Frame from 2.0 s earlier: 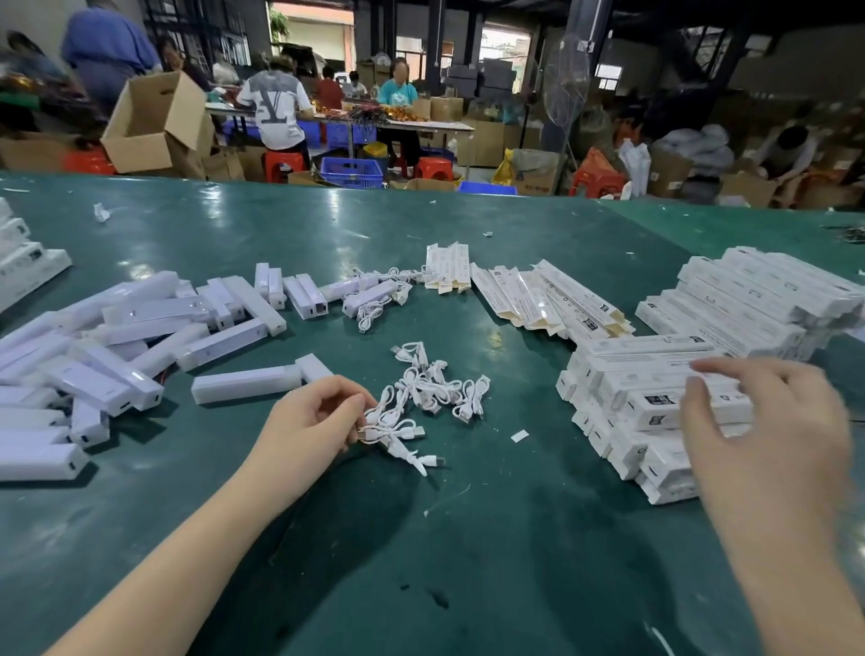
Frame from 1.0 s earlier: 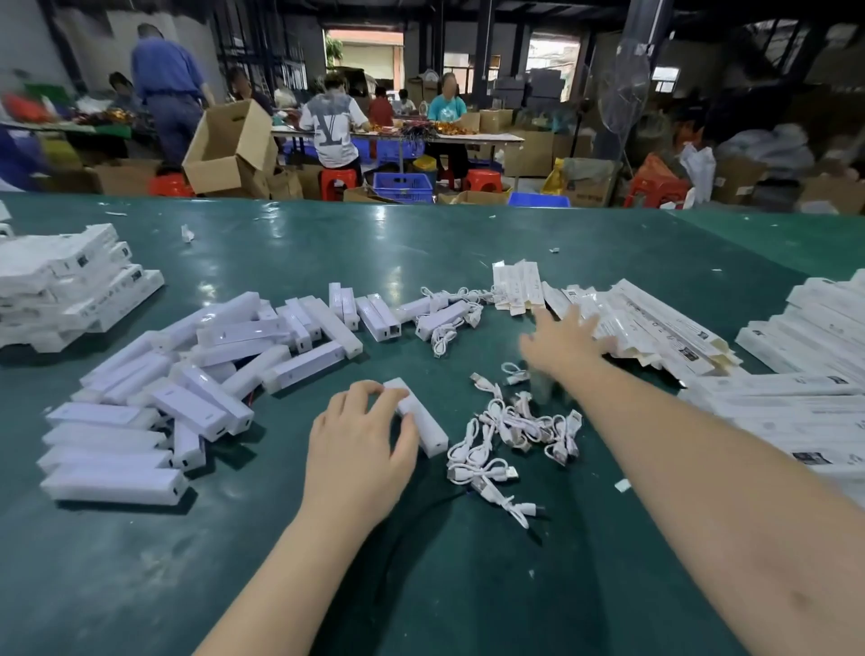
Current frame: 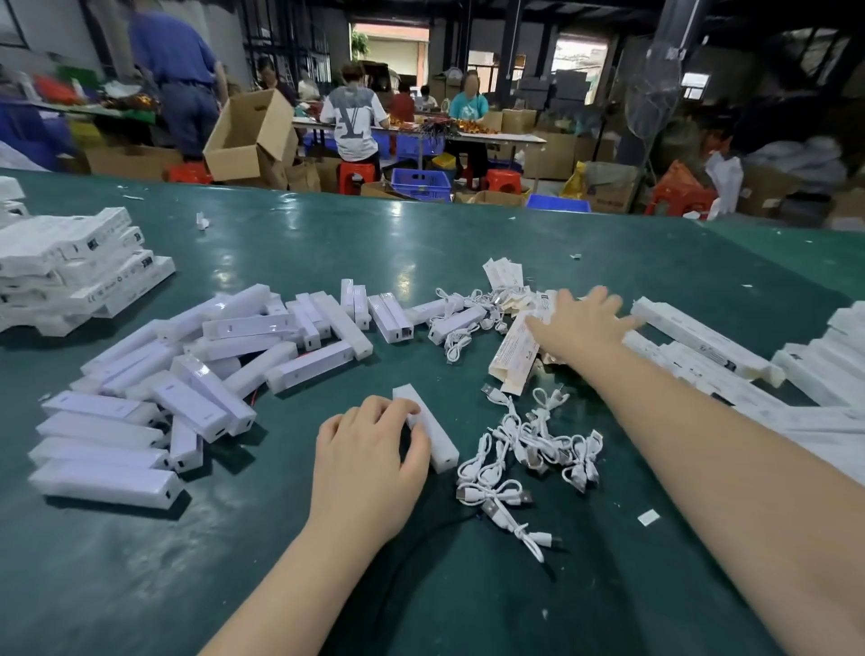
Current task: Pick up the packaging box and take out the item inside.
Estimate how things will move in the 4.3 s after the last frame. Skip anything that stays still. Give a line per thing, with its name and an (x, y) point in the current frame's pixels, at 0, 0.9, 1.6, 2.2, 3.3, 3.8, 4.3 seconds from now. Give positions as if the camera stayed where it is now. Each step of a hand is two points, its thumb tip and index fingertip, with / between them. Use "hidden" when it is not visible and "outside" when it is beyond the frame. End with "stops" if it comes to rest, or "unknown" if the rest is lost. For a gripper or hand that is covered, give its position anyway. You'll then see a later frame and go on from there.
white printed packaging box: hidden (493, 296) (437, 405) (405, 423) (364, 414) (363, 413) (379, 428)
bunch of flattened white boxes: (547, 335) (573, 354) stops
left hand: (413, 420)/(418, 406) (419, 413)/(419, 406) (436, 391)/(435, 389) (419, 385)/(426, 387) (360, 344)/(391, 374) (360, 343)/(389, 374) (382, 359)/(403, 383)
right hand: (531, 316)/(563, 309) (502, 325)/(532, 363) (478, 441)/(468, 434) (465, 466)/(475, 407) (469, 480)/(470, 474) (469, 472)/(459, 489) (458, 484)/(463, 445)

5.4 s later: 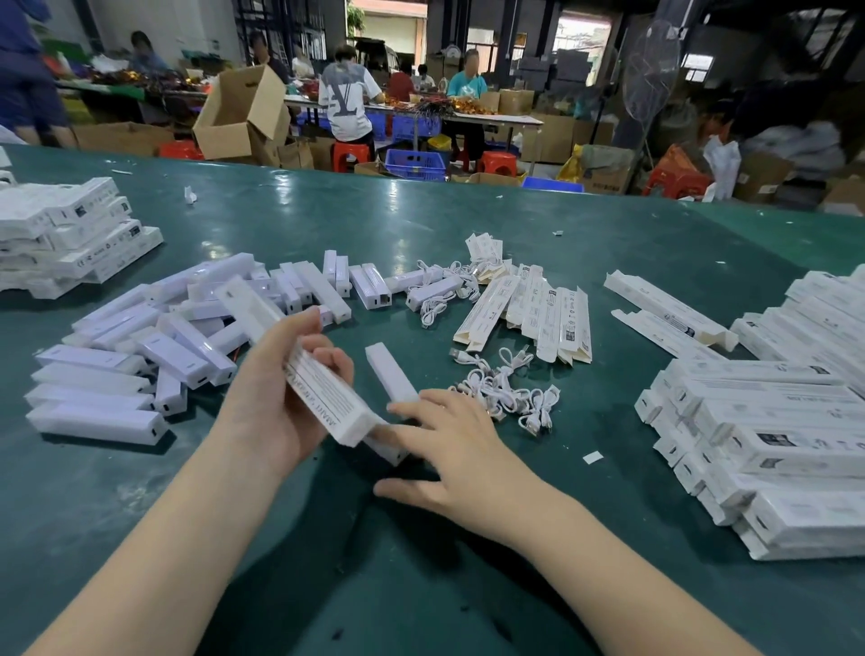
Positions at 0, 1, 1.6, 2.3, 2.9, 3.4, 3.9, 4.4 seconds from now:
white printed packaging box: (297, 363) (335, 357) (327, 362) (350, 369) (359, 362) (371, 356) (376, 378) (382, 395)
white bar lamp: (378, 438) (485, 323) (461, 358) (463, 353) hidden hidden hidden hidden
coiled white USB cable: (472, 467) (472, 467) (472, 467) (472, 467) (467, 460) (474, 376) (428, 394) (432, 417)
left hand: (328, 305)/(318, 322) (365, 369)/(334, 351) (364, 367)/(325, 368) (375, 386)/(353, 373) (361, 366)/(341, 383) (404, 361)/(394, 379) (433, 380)/(432, 382) (436, 414)/(428, 419)
right hand: (369, 482)/(362, 419) (519, 324)/(524, 303) (502, 361)/(497, 335) (476, 341)/(513, 334) (450, 468)/(469, 449) (464, 376)/(485, 381) (421, 428)/(415, 353) (418, 462)/(404, 378)

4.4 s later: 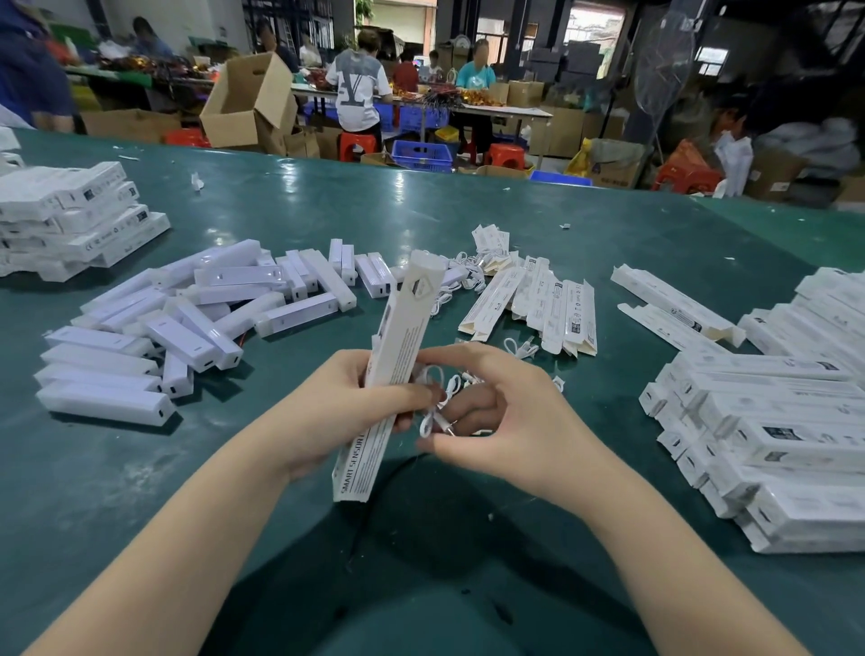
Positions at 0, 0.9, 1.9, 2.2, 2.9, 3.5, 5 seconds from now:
coiled white USB cable: (435, 402) (431, 372) (485, 353) (470, 361) hidden hidden hidden
left hand: (440, 399)/(432, 405) (437, 373)/(436, 380) (394, 384)/(385, 377) (389, 386)/(386, 379) (382, 396)/(389, 382) (391, 397)/(389, 387) (396, 382)/(393, 364)
right hand: (420, 445)/(409, 362) (425, 396)/(428, 339) (493, 358)/(498, 336) (478, 372)/(484, 348) (461, 386)/(467, 371) (461, 379)/(456, 367) (451, 369)/(448, 356)

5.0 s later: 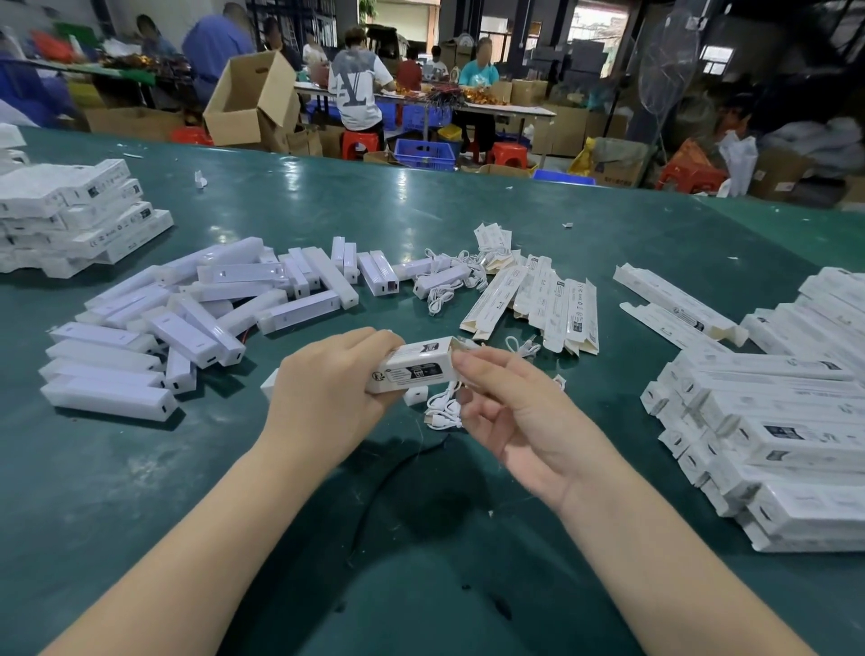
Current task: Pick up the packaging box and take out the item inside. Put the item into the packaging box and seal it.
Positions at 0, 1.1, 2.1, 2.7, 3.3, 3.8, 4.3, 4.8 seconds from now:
white printed packaging box: (376, 372) (387, 368) (378, 376) (388, 377) (432, 359) (516, 317) (808, 369) outside
white bar lamp: (409, 385) (409, 385) (409, 385) (409, 385) (409, 385) (409, 385) (409, 385) (424, 354)
left hand: (397, 377)/(394, 359) (398, 376)/(401, 353) (392, 390)/(396, 367) (400, 378)/(405, 367) (407, 384)/(393, 326) (443, 413)/(471, 327) (440, 404)/(480, 344) (438, 407)/(478, 387)
right hand: (452, 364)/(448, 352) (481, 319)/(457, 340) (464, 354)/(461, 354) (459, 349)/(441, 355) (506, 345)/(466, 353) (421, 376)/(432, 357) (617, 405)/(615, 376) (758, 532)/(690, 469)

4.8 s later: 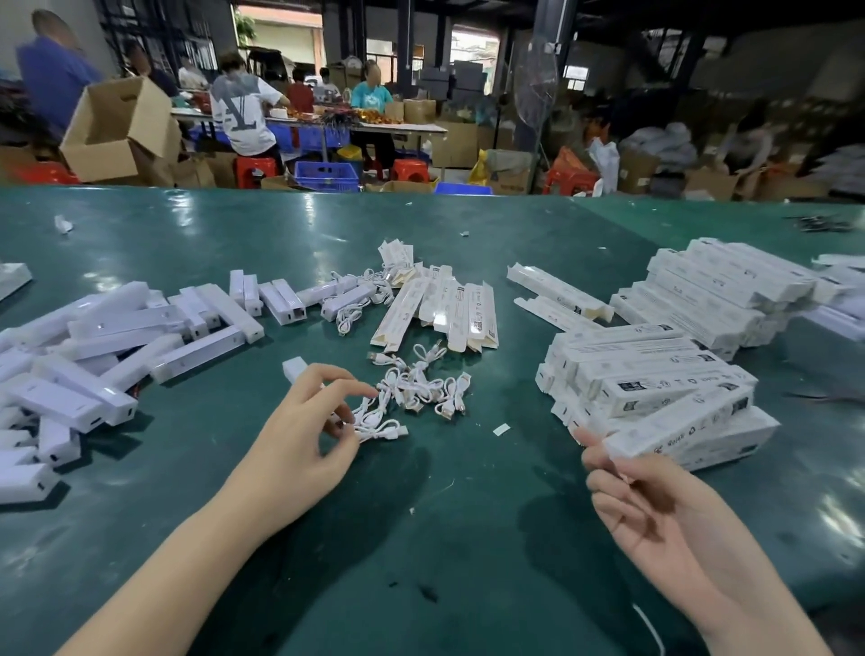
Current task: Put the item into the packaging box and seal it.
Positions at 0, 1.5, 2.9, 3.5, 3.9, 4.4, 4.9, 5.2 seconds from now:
white printed packaging box: (680, 421) (647, 413) stops
white printed packaging box: hidden hidden (242, 369) (247, 369) (247, 370) (268, 377) (286, 382) (309, 395)
white bar lamp: (308, 383) (282, 380) (276, 389) stops
left hand: (349, 427)/(381, 402) (307, 405)/(296, 412) (254, 337)/(275, 353) (268, 340)/(281, 357) (271, 345)/(286, 358) (281, 350)/(306, 364) (297, 355)/(327, 370) (331, 371)/(352, 394)
right hand: (612, 477)/(568, 437) (428, 346)/(426, 317) (342, 397)/(343, 381) (338, 413)/(340, 412) (340, 408)/(338, 423) (341, 400)/(350, 384) (337, 422)/(342, 381) (323, 484)/(314, 368)

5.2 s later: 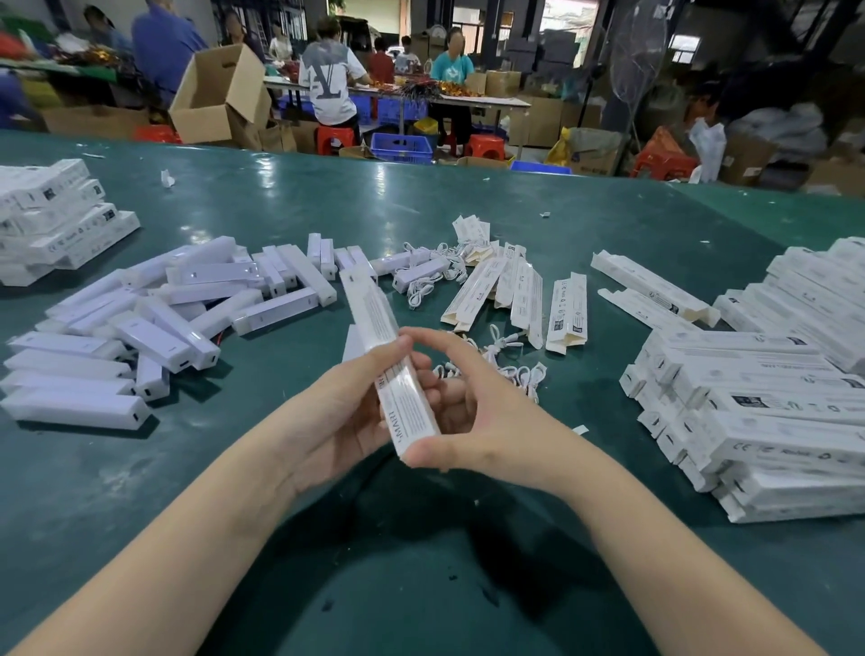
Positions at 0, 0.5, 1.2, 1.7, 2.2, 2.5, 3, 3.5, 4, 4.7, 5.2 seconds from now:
white printed packaging box: (389, 363) (368, 368) (371, 306) (385, 344) (367, 354) (360, 351) (369, 389) (365, 382) (372, 384) (381, 370) (330, 349)
white bar lamp: (354, 352) (354, 352) (479, 354) (567, 294) (494, 328) (496, 347) (512, 392) (509, 367) (509, 367) hidden hidden
left hand: (414, 340)/(433, 368) (372, 390)/(357, 399) (406, 356)/(394, 342) (375, 377)/(349, 370) (358, 372)/(359, 359) (350, 372)/(350, 357) (365, 392)/(375, 381) (366, 388)/(366, 386) (371, 394)/(379, 381) (379, 390)/(382, 377) (376, 335)/(372, 345)
right hand: (399, 458)/(395, 335) (439, 353)/(429, 324) (481, 335)/(483, 335) (560, 276)/(539, 271) (492, 335)/(486, 306) (488, 349)/(475, 334) (496, 392)/(486, 377) (493, 371)/(506, 357) (491, 369)/(508, 363) (440, 366)/(418, 360) (438, 398)/(439, 406)

